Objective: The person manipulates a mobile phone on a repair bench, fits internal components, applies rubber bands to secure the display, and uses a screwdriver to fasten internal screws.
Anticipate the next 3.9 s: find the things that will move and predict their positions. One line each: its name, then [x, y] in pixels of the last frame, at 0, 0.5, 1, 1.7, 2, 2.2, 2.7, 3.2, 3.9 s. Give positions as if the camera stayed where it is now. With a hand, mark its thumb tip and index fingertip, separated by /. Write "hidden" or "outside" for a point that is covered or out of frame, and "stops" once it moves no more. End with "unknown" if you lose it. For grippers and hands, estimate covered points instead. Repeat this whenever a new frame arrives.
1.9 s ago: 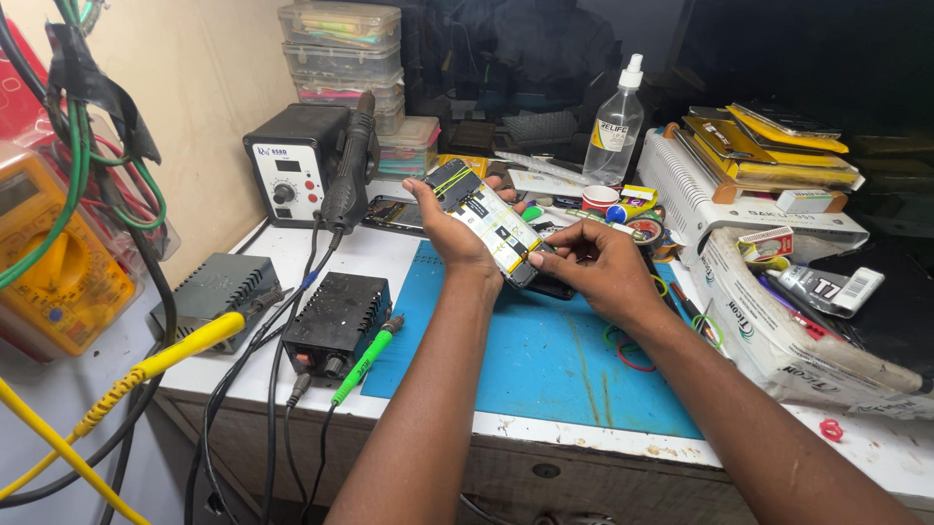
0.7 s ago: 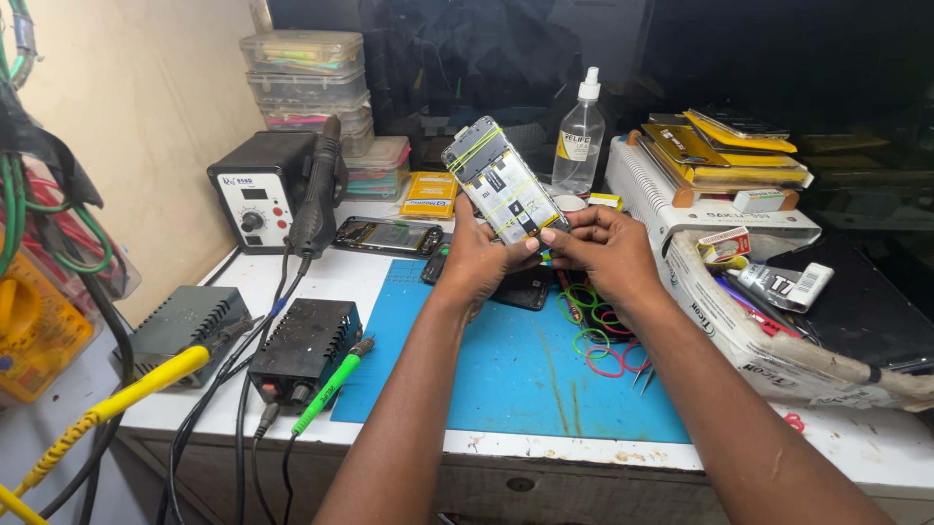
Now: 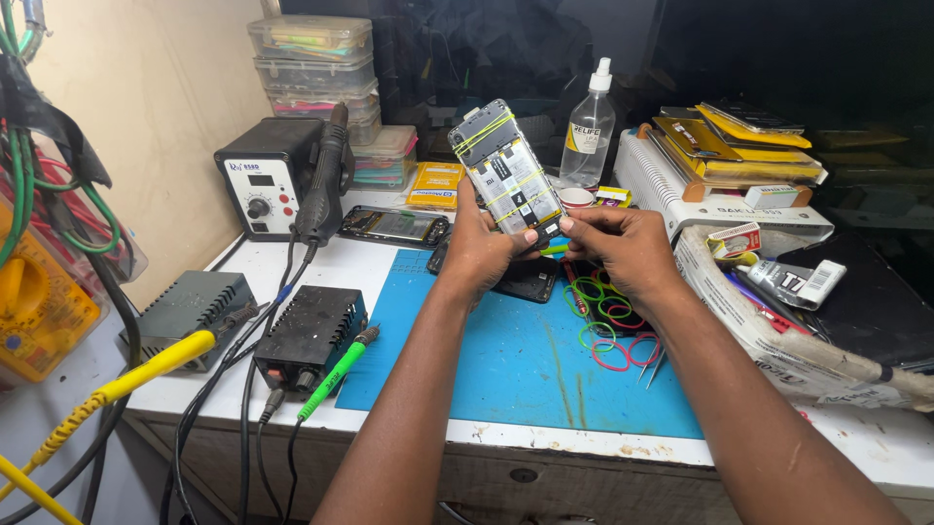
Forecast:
opened smartphone with rubber bands: [508, 176] [506, 179] [508, 189] [508, 185] [509, 173] [542, 175] [558, 283] [541, 250] [546, 254]
left hand: [529, 234]/[488, 169] [534, 237]/[487, 173] [541, 239]/[496, 186] [546, 238]/[502, 184] [545, 226]/[499, 179] [462, 153]/[511, 174] [551, 205]/[551, 221] [557, 195]/[558, 183] [562, 190]/[550, 192]
right hand: [565, 225]/[563, 220] [561, 228]/[559, 226] [561, 229]/[559, 232] [559, 235]/[562, 231] [564, 215]/[562, 214] [612, 181]/[596, 183] [567, 208]/[562, 202] [576, 197]/[566, 180] [568, 199]/[561, 183]

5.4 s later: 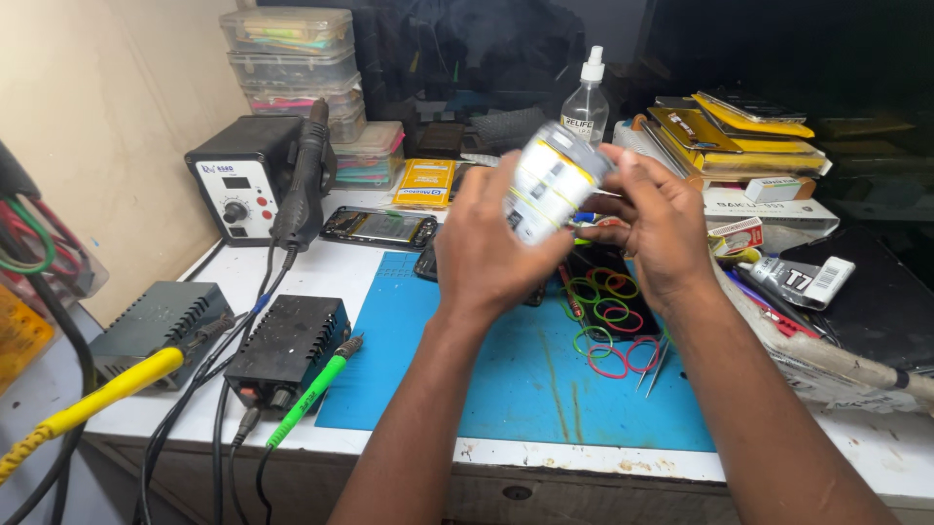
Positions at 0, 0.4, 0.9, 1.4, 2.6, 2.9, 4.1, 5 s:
opened smartphone with rubber bands: [543, 197] [428, 172] [468, 155] [494, 169] [466, 194] [469, 194] [528, 314] [511, 380]
left hand: [561, 235]/[513, 155] [462, 183]/[399, 144] [507, 172]/[426, 122] [518, 202]/[428, 145] [493, 223]/[422, 174] [494, 225]/[428, 169] [527, 375]/[539, 277] [520, 446]/[529, 349]
right hand: [628, 158]/[598, 152] [577, 211]/[563, 208] [700, 199]/[686, 184] [549, 451]/[527, 411] [501, 473]/[508, 357] [554, 467]/[562, 358] [725, 324]/[702, 364] [749, 331]/[709, 350]

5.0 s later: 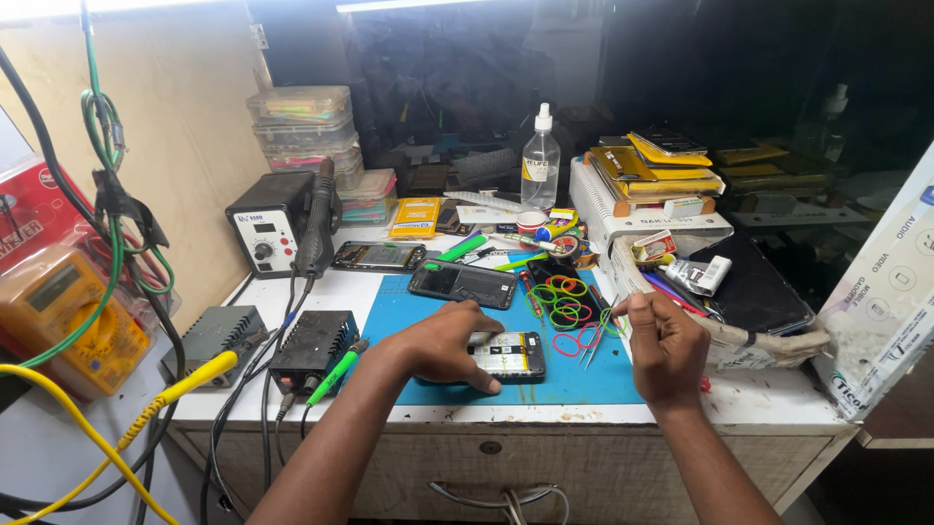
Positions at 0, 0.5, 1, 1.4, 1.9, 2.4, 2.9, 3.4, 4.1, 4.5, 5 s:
red precision screwdriver: [531, 298] [531, 298] [531, 298] [525, 257] [515, 201] [491, 267] [485, 253] [538, 318] [538, 330] [559, 289] [562, 278]
left hand: [491, 394]/[498, 329] [538, 315]/[520, 264] [434, 221]/[432, 224] [412, 224]/[416, 252] [411, 223]/[416, 255] [411, 224]/[417, 256] [411, 223]/[418, 255] [403, 221]/[415, 252] [402, 226]/[418, 254] [495, 267]/[480, 278] [525, 343]/[504, 318]
right hand: [636, 296]/[617, 314] [677, 261]/[619, 278] [517, 225]/[519, 228] [519, 283]/[539, 258] [515, 205]/[526, 205] [492, 286]/[500, 274] [487, 268]/[495, 258] [539, 334]/[542, 327] [556, 344]/[543, 336] [573, 297]/[555, 287] [555, 277]/[588, 250]

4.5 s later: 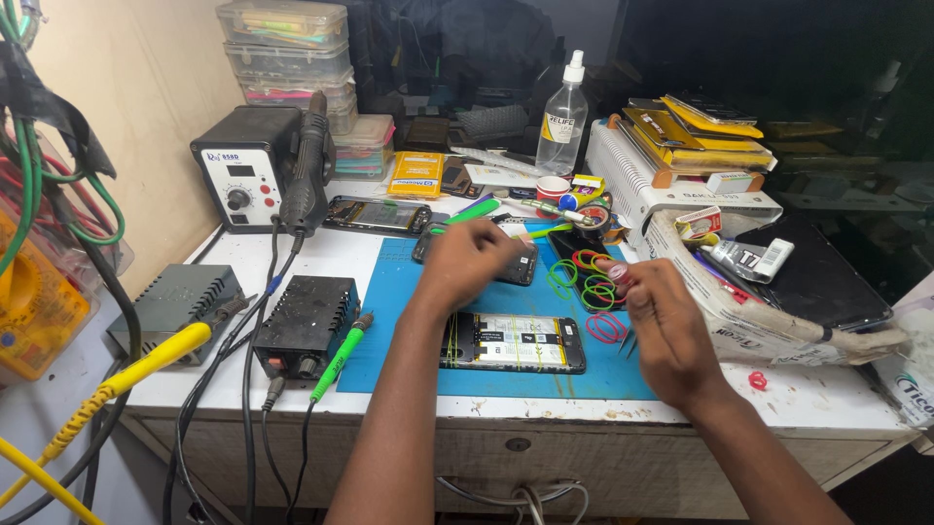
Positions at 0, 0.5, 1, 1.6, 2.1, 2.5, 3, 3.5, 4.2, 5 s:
red precision screwdriver: [620, 279] [629, 266] [606, 281] [600, 282] [591, 282] [589, 284] [594, 282] [585, 283] stops
left hand: [530, 245]/[508, 256] [563, 338]/[531, 305] stops
right hand: [632, 289]/[608, 275] [613, 263]/[657, 233] [594, 278]/[628, 243] [584, 283]/[620, 244] [586, 281]/[606, 243] [585, 278]/[604, 240] [588, 277]/[608, 239] [585, 281]/[596, 241] [580, 283]/[595, 242] [574, 287]/[592, 246]

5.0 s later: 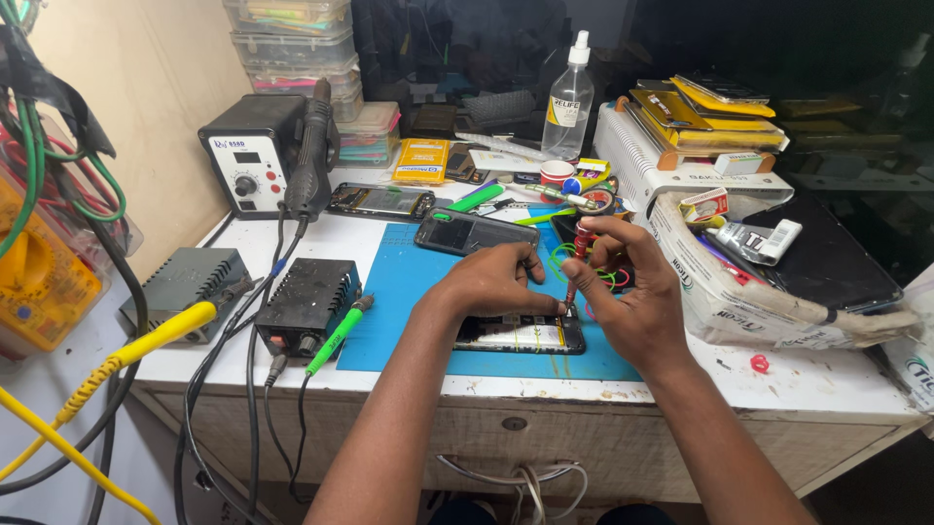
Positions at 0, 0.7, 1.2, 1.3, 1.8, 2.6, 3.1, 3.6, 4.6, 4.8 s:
red precision screwdriver: [576, 262] [608, 234] [608, 232] [611, 234] [608, 232] [627, 225] [625, 226] [612, 232] [601, 236] [602, 237]
left hand: [556, 318]/[530, 281] [494, 230]/[489, 229] [506, 243]/[501, 238] [500, 242]/[500, 241] [493, 246]/[494, 238] [567, 295]/[556, 287] [567, 299]/[562, 288] [560, 300]/[555, 292] stops
right hand: [569, 264]/[587, 222] [592, 248]/[629, 197] [595, 247]/[629, 202] [597, 245]/[630, 200] [593, 244]/[626, 202] [613, 231]/[656, 191] [612, 232]/[653, 193] [601, 237]/[642, 197] [590, 241]/[625, 204] [590, 242]/[625, 205]

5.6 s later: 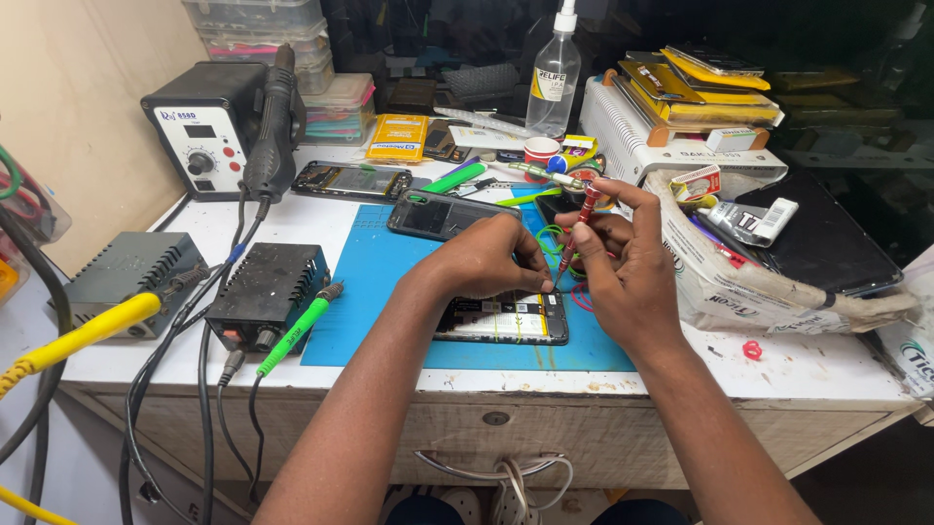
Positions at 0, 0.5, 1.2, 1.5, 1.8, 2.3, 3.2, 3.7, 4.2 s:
red precision screwdriver: [578, 229] [577, 233] [576, 230] [570, 233] [569, 232] [601, 162] [492, 224] [486, 211] [560, 264]
left hand: [545, 292]/[538, 284] [547, 293]/[539, 284] [547, 293]/[539, 286] [546, 293]/[539, 286] [551, 297]/[531, 285] [517, 349]/[511, 277] [436, 197]/[430, 196] [436, 184]/[431, 189] [447, 188]/[439, 193]
right hand: [575, 228]/[600, 187] [561, 241]/[597, 193] [563, 237]/[591, 189] [560, 242]/[585, 190] [562, 243]/[590, 186] [581, 182]/[622, 127] [495, 236]/[498, 224] [496, 226]/[501, 213] [573, 275]/[561, 272]

